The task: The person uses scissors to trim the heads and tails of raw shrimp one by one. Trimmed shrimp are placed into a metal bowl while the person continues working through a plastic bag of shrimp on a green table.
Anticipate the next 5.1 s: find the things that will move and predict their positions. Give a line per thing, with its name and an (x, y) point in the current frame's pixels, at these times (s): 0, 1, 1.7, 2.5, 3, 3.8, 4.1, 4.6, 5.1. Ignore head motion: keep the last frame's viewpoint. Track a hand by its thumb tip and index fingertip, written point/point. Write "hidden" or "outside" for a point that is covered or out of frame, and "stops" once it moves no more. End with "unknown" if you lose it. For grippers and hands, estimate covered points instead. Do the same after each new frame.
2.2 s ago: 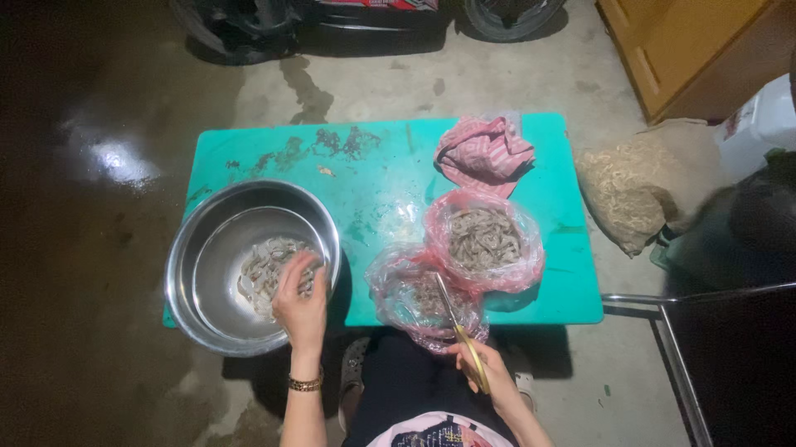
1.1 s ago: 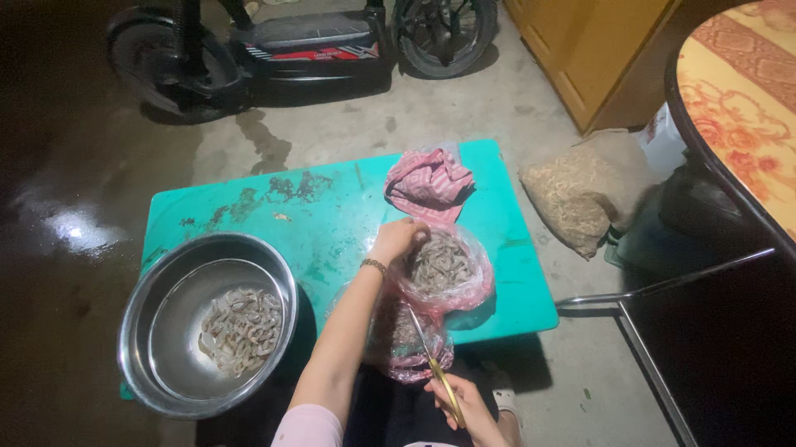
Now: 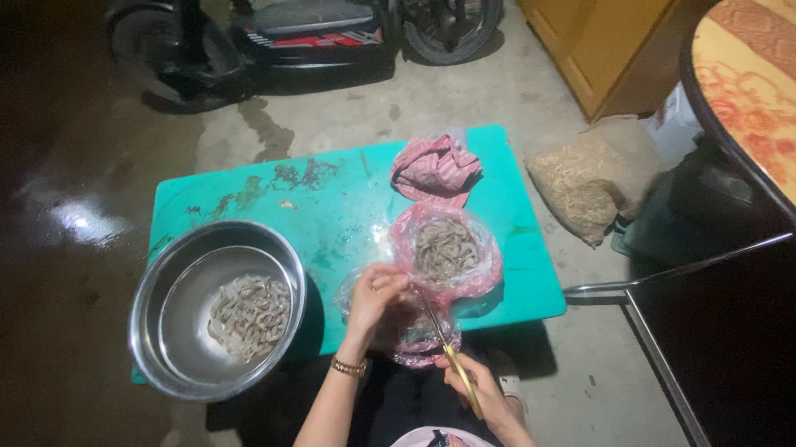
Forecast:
gold-handled scissors: (446, 348) (439, 344) (441, 347) (440, 347) (443, 351) (430, 350) (433, 346) (432, 344) (439, 347)
small raw shrimp: (409, 284) (374, 305) hidden hidden hidden hidden hidden hidden hidden
small raw shrimp: hidden hidden hidden (443, 243) (399, 279) (402, 313) (393, 310) hidden hidden
left hand: (402, 283)/(396, 272) (367, 310)/(359, 299) (427, 260)/(434, 250) (441, 249)/(442, 241) (392, 278)/(393, 270) (395, 313)/(397, 308) (385, 311)/(386, 306) (313, 283)/(301, 270) (420, 225)/(426, 223)
right hand: (449, 376)/(439, 362) (446, 361)/(432, 366) (444, 367)/(436, 375) (441, 367)/(434, 376) (445, 374)/(435, 377) (429, 372)/(424, 370) (436, 363)/(426, 372) (439, 363)/(429, 372) (443, 369)/(434, 378)

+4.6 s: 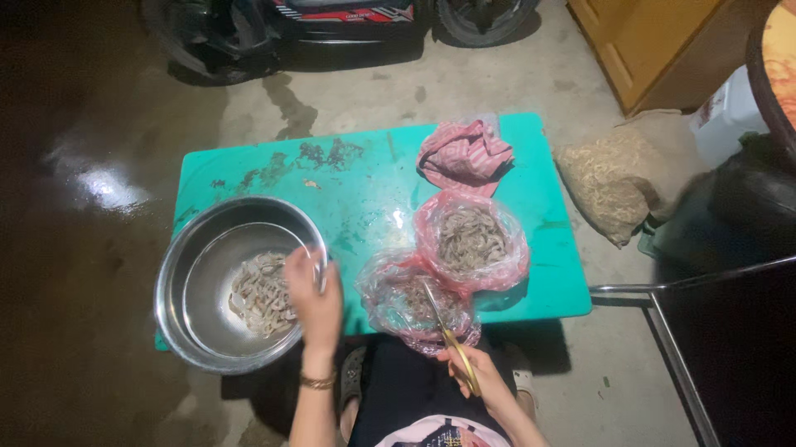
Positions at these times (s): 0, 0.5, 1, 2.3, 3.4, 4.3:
small raw shrimp: hidden hidden (441, 209) (413, 292) (417, 305) hidden
left hand: (334, 265)/(323, 250) (443, 213)/(449, 211) (443, 219)/(444, 202) (406, 292)/(405, 284) (410, 306)/(413, 303) (301, 285)/(289, 272)

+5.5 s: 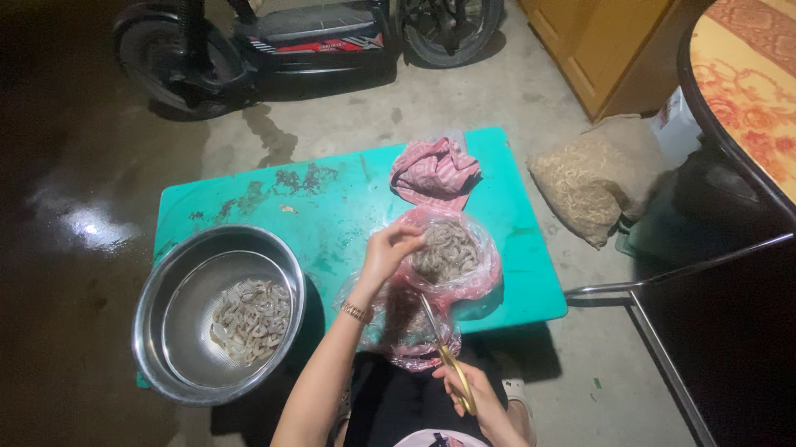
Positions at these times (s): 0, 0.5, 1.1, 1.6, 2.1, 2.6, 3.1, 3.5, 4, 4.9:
gold-handled scissors: (443, 349) (444, 348) (431, 352) (427, 357) (431, 355) (435, 348) (446, 352) (443, 353) stops
small raw shrimp: (425, 237) (409, 297) (397, 320) (388, 315) (375, 315) hidden hidden hidden hidden hidden
small raw shrimp: hidden hidden hidden hidden hidden hidden hidden (431, 226) (393, 287) (396, 317)
left hand: (421, 240)/(421, 233) (403, 303)/(406, 297) (392, 321)/(395, 318) (384, 317)/(384, 311) (371, 316)/(370, 309) (332, 292)/(323, 274) (436, 223)/(437, 223) (434, 228)/(432, 220) (386, 289)/(382, 280) (392, 317)/(390, 314)
right hand: (447, 371)/(437, 377) (444, 376)/(437, 367) (436, 372)/(430, 381) (432, 381)/(426, 385) (434, 374)/(427, 381) (441, 368)/(431, 378) (446, 371)/(438, 378) (442, 372)/(433, 378) (438, 383)/(432, 372) (443, 377)/(434, 376)

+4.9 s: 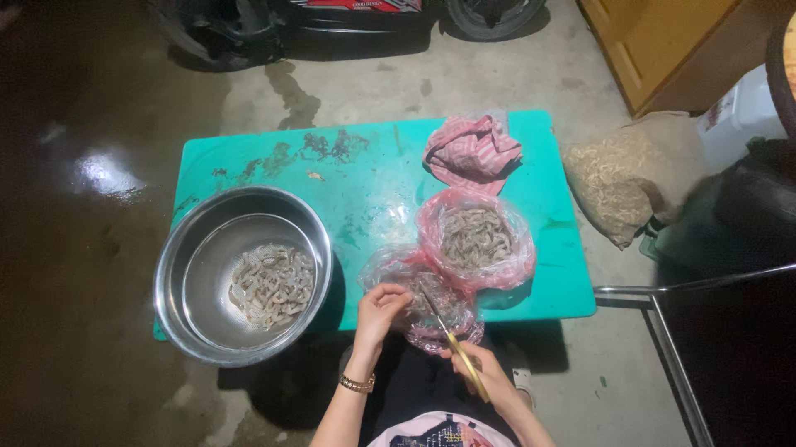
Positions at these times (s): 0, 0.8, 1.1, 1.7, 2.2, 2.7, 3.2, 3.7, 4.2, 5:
small raw shrimp: hidden hidden hidden hidden (465, 223) (456, 215) (462, 207) (408, 281) (411, 299) (405, 294)
left hand: (408, 296)/(406, 292) (308, 276)/(303, 266) (369, 255)/(366, 239) (485, 240)/(485, 235) (469, 226)/(463, 219) (460, 217)/(448, 192) (459, 215)/(463, 201) (401, 287)/(400, 278) (406, 306)/(406, 299) (399, 301)/(397, 288)
right hand: (453, 360)/(444, 357) (459, 350)/(449, 358) (453, 349)/(443, 359) (455, 353)/(445, 356) (453, 357)/(450, 364) (456, 356)/(449, 362) (458, 356)/(451, 362) (455, 370)/(448, 359) (444, 358)/(439, 357) (448, 380)/(441, 373)

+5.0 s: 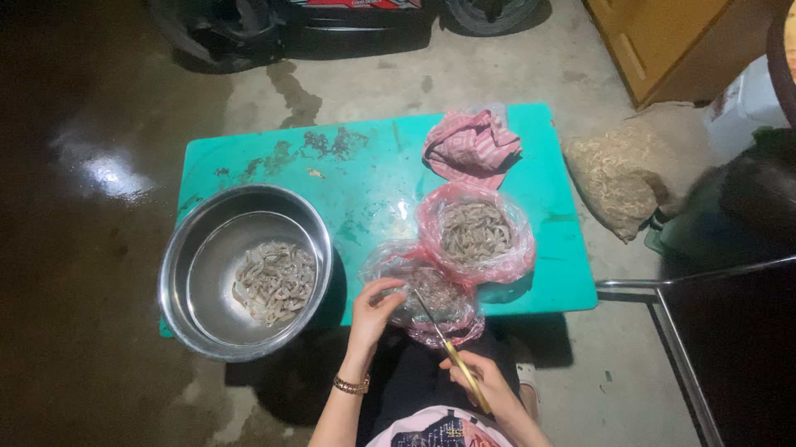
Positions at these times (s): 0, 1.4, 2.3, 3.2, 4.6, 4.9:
gold-handled scissors: (448, 344) (447, 325) (451, 330) (461, 331) (451, 326) (451, 329)
left hand: (402, 297)/(399, 284) (397, 294)/(397, 287) (443, 226)/(446, 222) (418, 266)/(420, 259) (424, 240)/(424, 230) (437, 213)/(444, 199)
right hand: (451, 374)/(444, 368) (453, 341)/(439, 349) (451, 354)/(450, 358) (464, 357)/(454, 347) (455, 345)/(446, 352) (456, 350)/(447, 357)

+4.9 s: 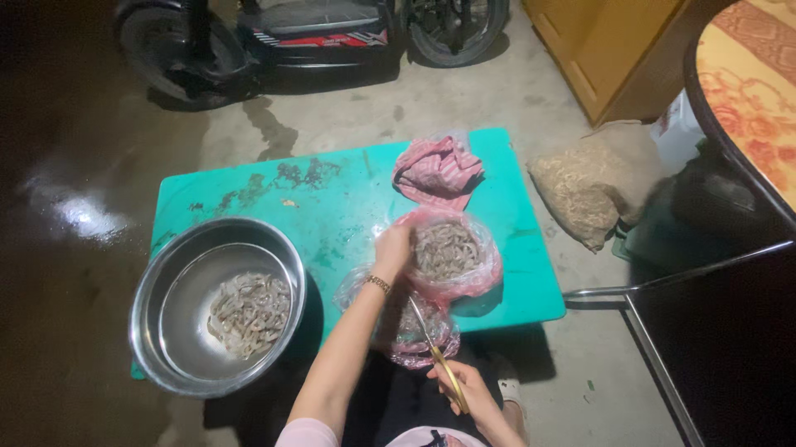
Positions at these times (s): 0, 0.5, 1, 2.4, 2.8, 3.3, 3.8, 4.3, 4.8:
small raw shrimp: hidden hidden (410, 245) (394, 320) (336, 308) hidden hidden hidden hidden
small raw shrimp: hidden hidden hidden hidden hidden hidden (427, 253) (420, 234) (420, 229)
left hand: (412, 235)/(419, 222) (399, 249)/(404, 242) (411, 252)/(407, 243) (387, 317)/(388, 314) (332, 310)/(329, 300) (398, 265)/(401, 257) (432, 262)/(424, 261) (419, 237)/(415, 230) (419, 237)/(413, 228)

